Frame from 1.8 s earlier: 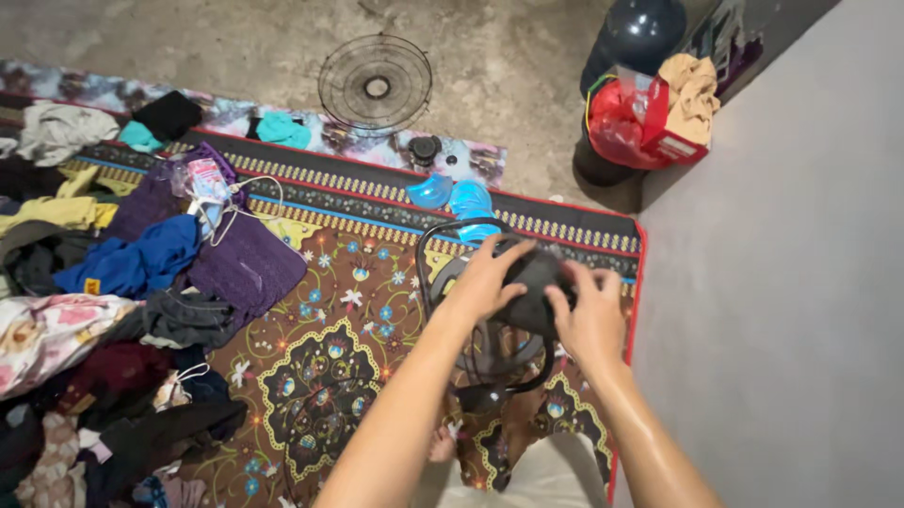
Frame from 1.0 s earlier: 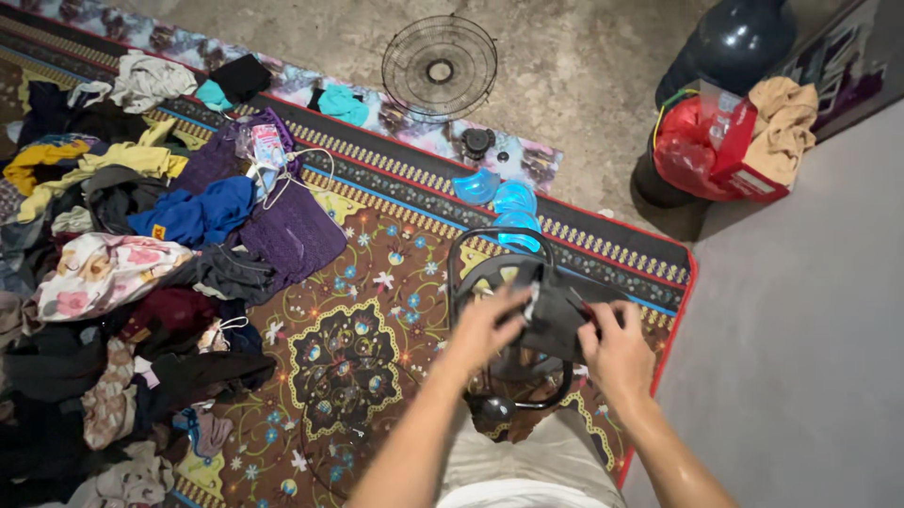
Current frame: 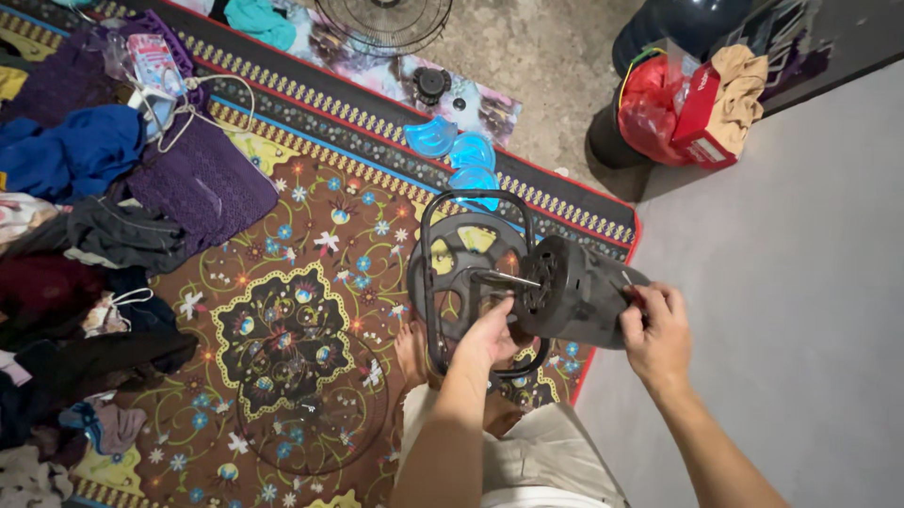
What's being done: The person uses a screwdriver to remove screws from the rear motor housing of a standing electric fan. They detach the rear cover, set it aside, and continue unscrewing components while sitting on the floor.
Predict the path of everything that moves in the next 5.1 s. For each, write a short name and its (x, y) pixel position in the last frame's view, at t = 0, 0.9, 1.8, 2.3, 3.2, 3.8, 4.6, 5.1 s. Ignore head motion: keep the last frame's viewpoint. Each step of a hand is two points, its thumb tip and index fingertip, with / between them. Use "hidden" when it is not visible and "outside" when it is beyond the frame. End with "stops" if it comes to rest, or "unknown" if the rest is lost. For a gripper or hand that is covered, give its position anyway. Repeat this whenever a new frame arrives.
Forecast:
black standing fan: (520, 289) (533, 257) (568, 254) (557, 247) (548, 250) (533, 242) (510, 252) (500, 243)
red screwdriver with clear handle: (633, 286) (650, 230) (678, 292) (587, 296) (469, 268) (494, 256) (484, 270) (497, 245)
left hand: (508, 296)/(527, 304) (538, 284)/(542, 286) (531, 215)/(531, 222) (526, 201)/(524, 211) (493, 193)/(503, 199) (530, 218)/(545, 227) (500, 247)/(517, 247) (528, 241)/(540, 246)
right hand: (632, 307)/(630, 290) (656, 247)/(654, 230) (658, 303)/(679, 286) (568, 288)/(583, 297) (460, 255)/(474, 271) (490, 251)/(498, 267) (477, 262)/(484, 272) (486, 244)/(487, 250)

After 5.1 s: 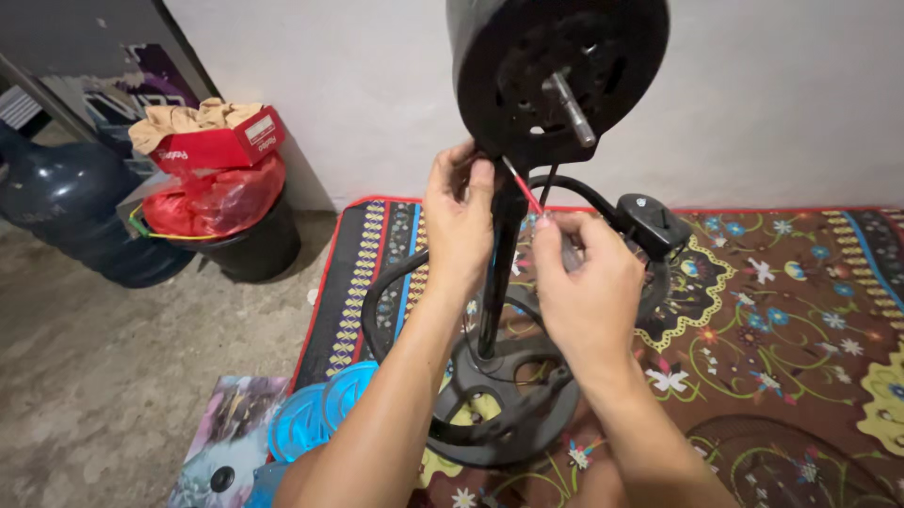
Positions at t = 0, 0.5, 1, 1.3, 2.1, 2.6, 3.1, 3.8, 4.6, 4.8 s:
black standing fan: (506, 233) (498, 233) (493, 227) (495, 229) (493, 238) (494, 241) (495, 238) (494, 231) (487, 233) (487, 235)
red screwdriver with clear handle: (534, 202) (524, 199) (524, 184) (521, 184) (522, 196) (518, 182) (522, 172) (520, 171) (505, 182) (509, 193)
right hand: (546, 224)/(551, 225) (521, 215)/(536, 199) (532, 190)/(543, 202) (537, 188)/(524, 216) (536, 192)/(508, 213) (530, 188)/(530, 229) (525, 185)/(555, 207) (516, 189)/(546, 193) (512, 192)/(534, 201) (506, 201)/(536, 199)

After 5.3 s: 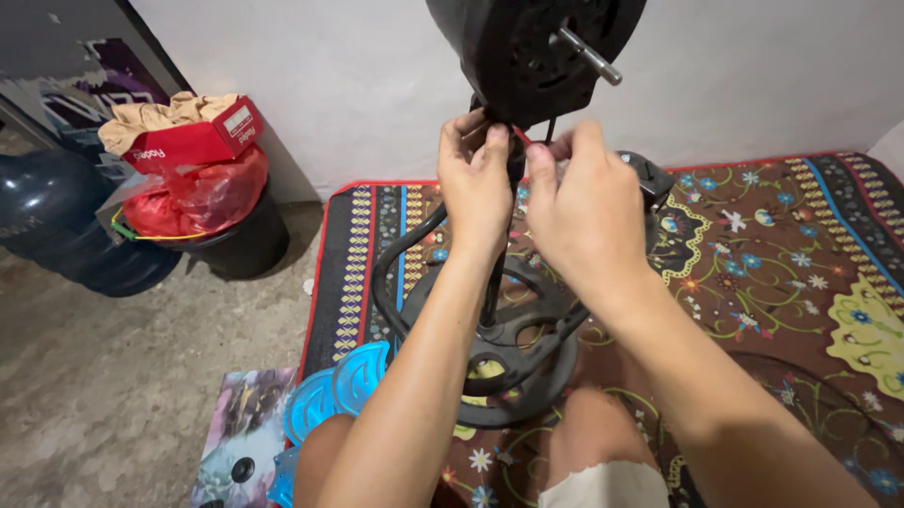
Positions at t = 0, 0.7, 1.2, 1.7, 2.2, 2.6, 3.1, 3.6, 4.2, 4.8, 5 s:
black standing fan: (511, 205) (517, 197) (524, 190) (523, 190) (518, 196) (521, 194) (520, 195) (526, 186) (535, 188) stops
red screwdriver with clear handle: (528, 144) (550, 158) (554, 149) (561, 149) (559, 141) (552, 138) (554, 139) (635, 149) (636, 149) (628, 145) (622, 119)
left hand: (497, 124)/(491, 114) (502, 126)/(491, 109) (511, 123)/(494, 108) (505, 127)/(491, 114) (501, 129)/(487, 114) (506, 130)/(490, 113) (501, 129)/(487, 113) (520, 133)/(524, 112) (539, 119)/(527, 100) (558, 115)/(539, 96) (559, 114)/(540, 97)
right hand: (537, 148)/(558, 155) (555, 164)/(566, 171) (562, 155)/(569, 171) (563, 159)/(573, 152) (559, 164)/(572, 139) (561, 170)/(564, 146) (555, 160)/(569, 130) (636, 158)/(647, 149) (641, 152)/(653, 145) (626, 155)/(641, 141) (625, 148)/(637, 129)

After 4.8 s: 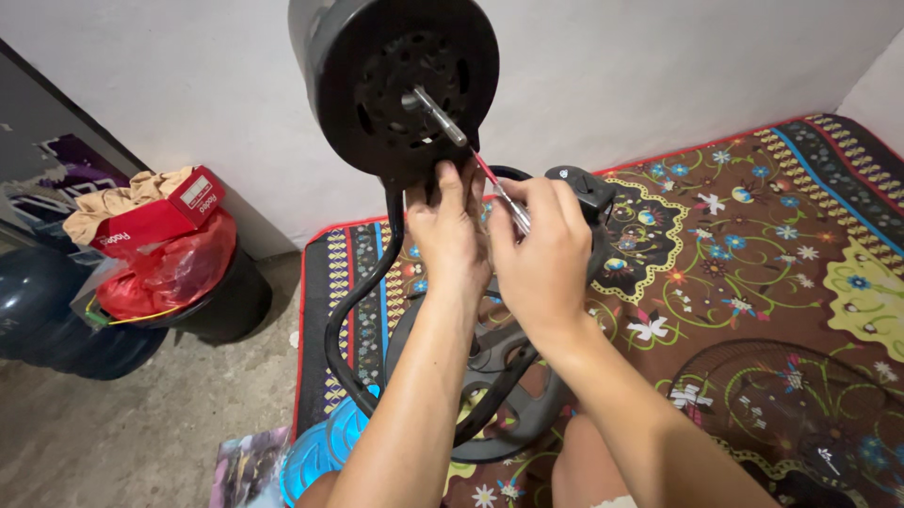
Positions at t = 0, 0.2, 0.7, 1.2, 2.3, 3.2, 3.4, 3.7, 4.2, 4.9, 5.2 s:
red screwdriver with clear handle: (500, 190) (487, 168) (491, 170) (489, 167) (497, 163) (490, 163) (488, 161) (490, 166) (490, 169) stops
right hand: (501, 200)/(511, 185) (496, 195)/(503, 175) (498, 190)/(519, 199) (490, 184)/(509, 187) (520, 161)/(511, 195) (504, 159)/(521, 167) (498, 166)/(506, 159) (506, 159)/(524, 184) (497, 167)/(520, 191) (507, 188)/(504, 169) (505, 176)/(511, 167)

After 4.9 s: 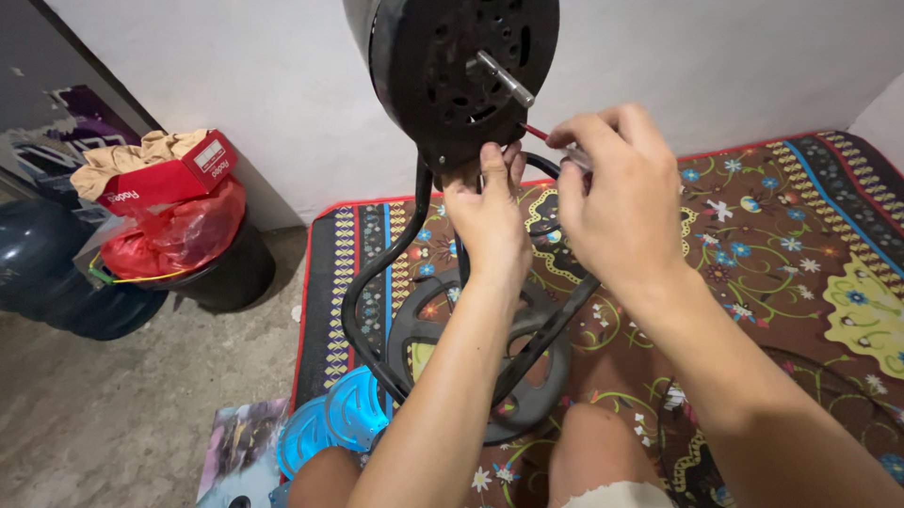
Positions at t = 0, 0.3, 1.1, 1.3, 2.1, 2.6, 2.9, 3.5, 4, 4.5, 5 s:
black standing fan: (462, 233) (462, 232) (463, 247) (464, 255) (466, 249) (458, 237) (516, 289) stops
red screwdriver with clear handle: (554, 143) (551, 146) (564, 205) (568, 216) (632, 194) (641, 83) (651, 171) (318, 402) (165, 506) (246, 486) (266, 503)
round black vented motor cover: (470, 65) (470, 65) (470, 65) (470, 65) (470, 65) (499, 102) (475, 208) outside outside outside outside
left hand: (487, 148)/(479, 133) (486, 149)/(480, 133) (486, 180)/(486, 177) (491, 196)/(487, 181) (490, 197)/(491, 192) (487, 209)/(481, 193) (475, 299)/(470, 279) outside outside outside outside
right hand: (564, 162)/(562, 142) (563, 149)/(569, 141) (571, 211)/(579, 196) (577, 226)/(584, 212) (641, 222)/(658, 186) (578, 116)/(596, 76) (574, 216)/(592, 173) (308, 464)/(318, 444) outside outside/(251, 507) outside

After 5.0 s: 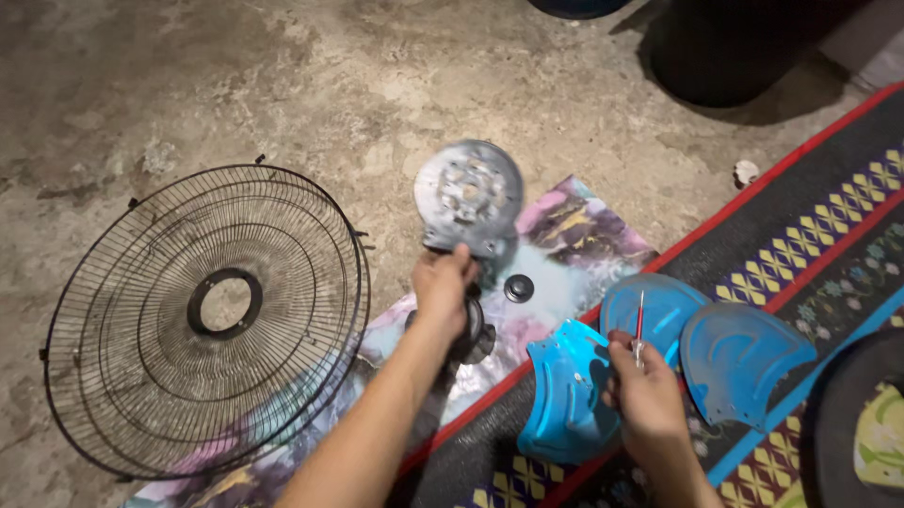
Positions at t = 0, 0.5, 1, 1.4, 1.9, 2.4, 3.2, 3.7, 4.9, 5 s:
red screwdriver with clear handle: (638, 330) (529, 231) (544, 210) outside hidden hidden hidden hidden hidden hidden
round black vented motor cover: (469, 195) (400, 159) (376, 99) stops
left hand: (465, 247)/(459, 245) (413, 196)/(413, 201) (424, 185)/(429, 199) (897, 22)/(875, 29) unknown
right hand: (613, 345)/(607, 338) (518, 245)/(520, 245) (534, 226)/(539, 224) outside unknown

